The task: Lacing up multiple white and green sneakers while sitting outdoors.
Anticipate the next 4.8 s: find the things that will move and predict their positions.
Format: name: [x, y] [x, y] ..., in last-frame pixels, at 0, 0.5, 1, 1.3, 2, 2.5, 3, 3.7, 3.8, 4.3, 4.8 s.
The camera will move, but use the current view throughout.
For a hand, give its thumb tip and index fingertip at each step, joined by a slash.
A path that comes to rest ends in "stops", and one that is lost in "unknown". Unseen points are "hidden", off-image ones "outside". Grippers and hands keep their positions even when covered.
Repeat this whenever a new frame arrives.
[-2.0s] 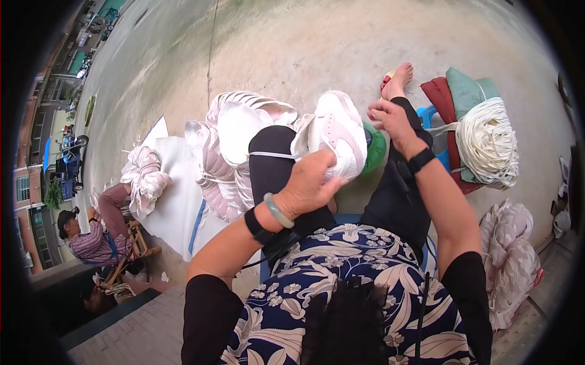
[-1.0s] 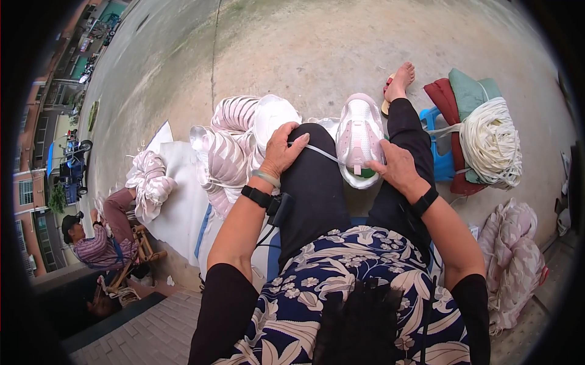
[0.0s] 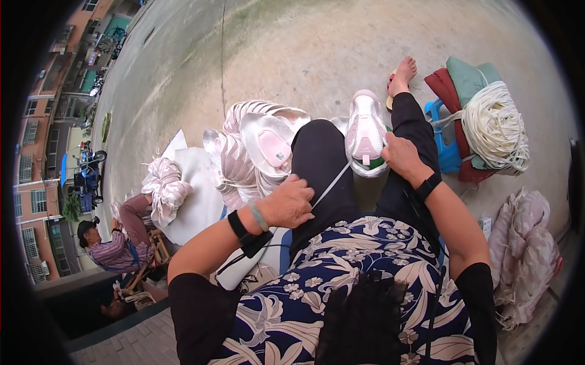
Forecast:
white and pink sneaker upper: [366, 133] [369, 131] [361, 130] [347, 131] [366, 133] [366, 131] [369, 134] [370, 131] stops
thin pale grey strap: [331, 186] [337, 145] stops
left hand: [312, 215]/[297, 212] [353, 124]/[351, 116] [339, 114]/[339, 114] [337, 86]/[337, 88] [348, 148]/[332, 144] [350, 153]/[343, 152] [359, 158]/[353, 153] [362, 157]/[366, 138] [366, 165]/[377, 140] [364, 170]/[377, 146] [354, 149]/[363, 129]
right hand: [386, 148]/[389, 145] [389, 148]/[392, 143] [384, 144]/[378, 126] [365, 142]/[357, 125] [385, 152]/[390, 144] [388, 146]/[391, 141] [393, 155]/[392, 146] [392, 152]/[392, 144] [392, 151]/[392, 142] [387, 150]/[389, 145] [383, 151]/[384, 142]

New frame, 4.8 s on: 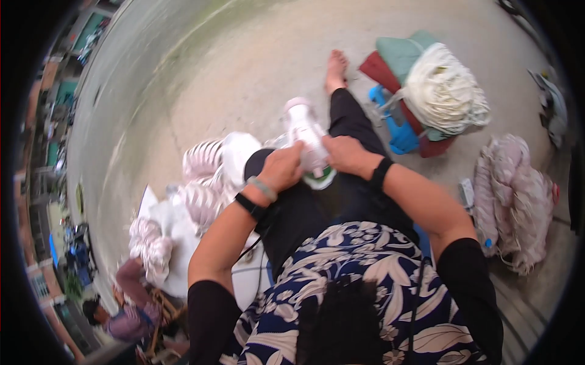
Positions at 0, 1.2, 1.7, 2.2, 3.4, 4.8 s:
white shoelace: hidden [396, 91] [335, 138] [341, 156] [333, 149] [313, 127]
left hand: [301, 166]/[302, 145] [294, 160]/[294, 156] [328, 161]/[344, 137] [320, 183]/[322, 195] [306, 175]/[307, 182] [307, 130]/[301, 128]
right hand: [330, 157]/[329, 148] [408, 85]/[407, 83] [345, 139]/[332, 128] [376, 127]/[364, 120] [360, 124]/[363, 127] [323, 127]/[322, 126]

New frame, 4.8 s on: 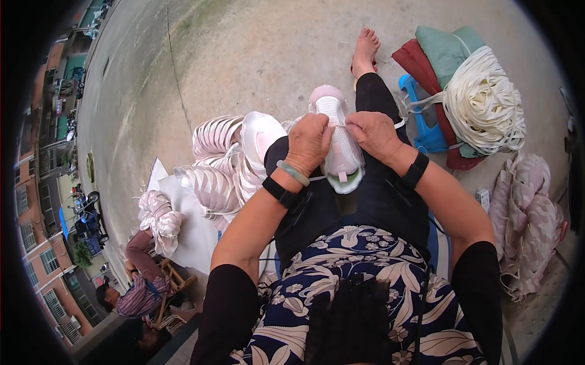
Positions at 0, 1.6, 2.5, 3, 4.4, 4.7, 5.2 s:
white shoelace: [339, 125] [333, 123] [333, 125] [336, 124] [334, 120] [351, 125] [339, 119]
left hand: [332, 127]/[326, 124] [330, 127]/[323, 123] [327, 129]/[324, 122] [330, 126]/[326, 123] [311, 133]/[311, 133] [324, 130]/[325, 128] [309, 125]/[307, 123]
right hand: [350, 127]/[350, 124] [340, 123]/[342, 121] [336, 122]/[340, 122] [341, 122]/[341, 124] [373, 116]/[377, 112] [360, 152]/[361, 137] [354, 140]/[352, 128]

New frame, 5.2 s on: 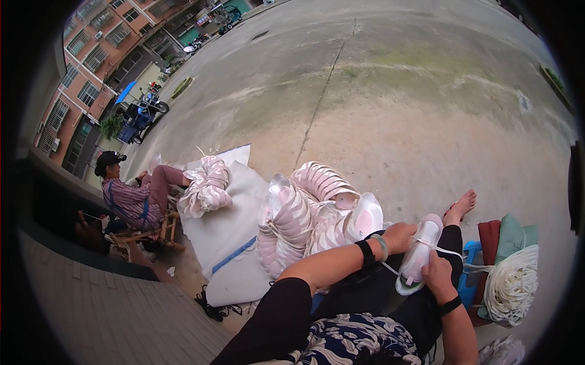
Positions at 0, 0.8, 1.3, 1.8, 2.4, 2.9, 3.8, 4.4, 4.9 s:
white shoelace: [431, 246] [426, 241] [435, 251] [456, 271] [450, 283] [433, 249] stops
left hand: [412, 236]/[411, 234] [393, 226]/[398, 224] [293, 176]/[294, 177] [240, 148]/[238, 150] [206, 120]/[203, 122] [302, 213]/[295, 218] [422, 259]/[426, 255] stops
right hand: [429, 265]/[432, 257] [451, 256]/[453, 256] [530, 293]/[530, 291] unknown

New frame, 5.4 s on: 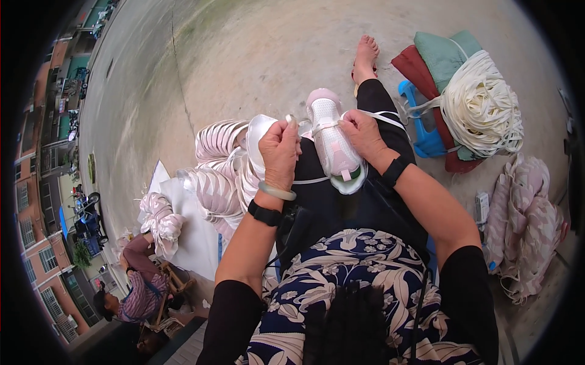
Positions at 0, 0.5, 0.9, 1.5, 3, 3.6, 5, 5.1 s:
white and pink sneaker upper: [335, 141] [341, 139] [344, 138] [344, 139] [343, 142] [344, 142] [344, 148] [343, 147]
white shoelace: [325, 126] [332, 123] [336, 123] [335, 123] [338, 127] [339, 129] [331, 134] [331, 133]
left hand: [295, 125]/[298, 130] [319, 138]/[321, 141] [324, 132]/[320, 132] [321, 128]/[316, 127] [330, 132]/[323, 124] [333, 149]/[323, 136] [327, 138]/[328, 137] [327, 137]/[327, 137]
right hand: [341, 122]/[344, 123] [346, 119]/[351, 119] [349, 118]/[355, 120] [351, 119]/[357, 123] [343, 137]/[351, 123] [338, 135]/[350, 125] [340, 142]/[342, 134] [342, 138]/[344, 137]

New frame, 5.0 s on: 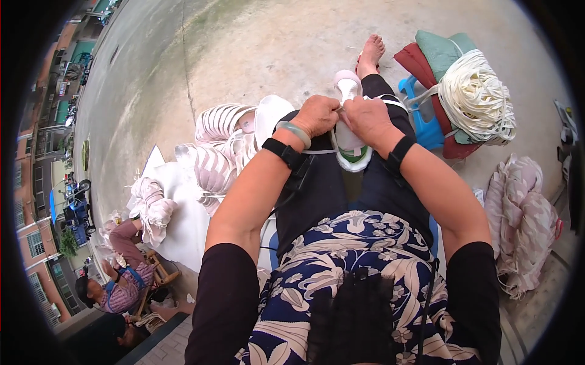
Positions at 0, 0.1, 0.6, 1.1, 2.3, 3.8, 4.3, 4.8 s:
white shoelace: [340, 109] [340, 108] [363, 124] [363, 124] [350, 109] [354, 117] [355, 106] [355, 104]
left hand: [336, 111]/[336, 112] [336, 111]/[336, 112] [333, 114]/[330, 95] [339, 105]/[339, 101] [334, 114]/[324, 110] [332, 110]/[328, 105] [350, 101]/[324, 78] [354, 111]/[330, 78]
right hand: [347, 117]/[350, 110] [350, 113]/[352, 114] [453, 215]/[459, 220] [423, 166]/[430, 167] [368, 147]/[372, 147] [385, 113]/[391, 112] [350, 127]/[360, 102] [360, 122]/[365, 106]

